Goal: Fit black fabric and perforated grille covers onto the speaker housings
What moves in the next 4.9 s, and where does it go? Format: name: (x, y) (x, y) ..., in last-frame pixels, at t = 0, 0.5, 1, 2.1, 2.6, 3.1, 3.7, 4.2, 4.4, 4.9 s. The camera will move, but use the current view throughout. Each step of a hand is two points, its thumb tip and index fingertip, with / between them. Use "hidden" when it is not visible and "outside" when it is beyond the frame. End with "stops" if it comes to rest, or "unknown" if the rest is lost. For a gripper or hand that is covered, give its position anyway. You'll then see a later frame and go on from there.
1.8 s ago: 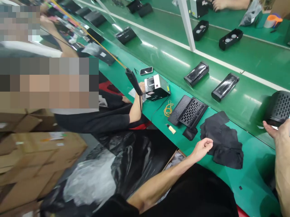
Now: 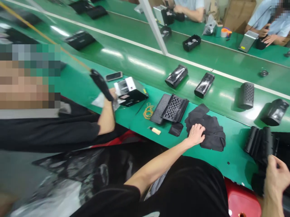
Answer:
black perforated grille cover: (267, 145) (205, 133) (201, 130) (201, 130) (201, 130) (201, 130) (201, 130) (201, 130) (205, 130) (202, 131)
black fabric piece: (212, 137) (218, 143) (224, 150) (212, 144) (211, 143) (216, 147) (210, 152) (211, 143) stops
left hand: (204, 136)/(205, 132) (201, 123)/(203, 126) (215, 144)/(214, 138) (206, 131)/(199, 141) (205, 135)/(196, 138) (206, 136)/(204, 138) (213, 141)/(213, 145) (204, 136)/(205, 135) (201, 135)/(201, 130) (201, 130)/(199, 130)
right hand: (269, 155)/(269, 157) (215, 145)/(217, 144) (228, 138)/(225, 135) (220, 146)/(222, 147) (219, 144)/(221, 146) unknown

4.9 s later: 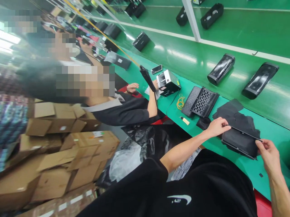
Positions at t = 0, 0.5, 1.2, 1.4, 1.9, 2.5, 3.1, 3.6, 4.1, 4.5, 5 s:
black perforated grille cover: (241, 142) (241, 156) (252, 158) (254, 159) (255, 161) (254, 161) (251, 159) (251, 157) (255, 155) (257, 155) (258, 154)
black fabric piece: (241, 143) (245, 149) (250, 150) (250, 150) (252, 151) (252, 152) (251, 152) (251, 153) (251, 152) (251, 153) (253, 153)
left hand: (230, 128)/(228, 127) (235, 135)/(234, 130) (234, 143)/(236, 128) (232, 143)/(238, 130) (236, 138)/(237, 130) (236, 139)/(238, 132) (234, 133)/(235, 133) (235, 133)/(235, 133) (235, 133)/(236, 132) (236, 134)/(237, 132) (237, 135)/(239, 132)
right hand: (254, 140)/(258, 142) (260, 154)/(265, 154) (267, 155)/(270, 154) (265, 155)/(269, 155) (269, 157)/(272, 155) (268, 157)/(272, 156) (269, 156)/(272, 155) (268, 156)/(271, 154) (273, 157)/(274, 156) (272, 157)/(275, 158) (273, 157)/(276, 158)

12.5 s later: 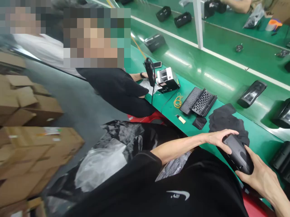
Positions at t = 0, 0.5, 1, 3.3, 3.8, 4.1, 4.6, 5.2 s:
black perforated grille cover: (248, 157) (231, 172) (232, 164) (229, 80) stops
glossy black speaker housing: (237, 154) (238, 168) (232, 165) (229, 82) stops
glossy black speaker housing: (252, 93) (252, 93) (252, 93) hidden (245, 91) stops
black perforated grille cover: hidden hidden hidden hidden hidden outside (245, 130) (245, 130)
left hand: (234, 156)/(240, 136) (225, 160)/(228, 143) (228, 144)/(225, 143) unknown
right hand: (238, 166)/(244, 146) (246, 183)/(255, 171) (247, 167)/(246, 164) unknown

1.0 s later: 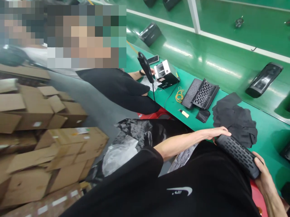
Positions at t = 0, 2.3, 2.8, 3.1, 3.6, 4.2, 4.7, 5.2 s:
black perforated grille cover: (238, 155) (236, 65) stops
glossy black speaker housing: (238, 156) (236, 67) stops
glossy black speaker housing: (264, 80) hidden (256, 75) stops
black perforated grille cover: hidden hidden hidden outside (251, 120) stops

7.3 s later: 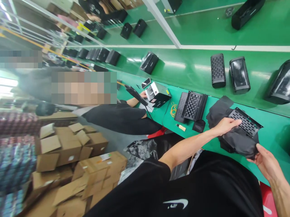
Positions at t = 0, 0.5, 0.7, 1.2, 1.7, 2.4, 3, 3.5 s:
black perforated grille cover: (246, 122) (246, 122) (246, 122) (245, 122) (252, 136) stops
black fabric piece: (242, 143) (257, 123) (245, 124) (244, 125) (252, 136) stops
left hand: (243, 121)/(235, 129) (250, 118)/(247, 118) (238, 124)/(236, 124) (238, 112)/(237, 111) (239, 122)/(239, 118) (238, 128)/(238, 118) (236, 127)/(239, 118) (234, 128)/(239, 118)

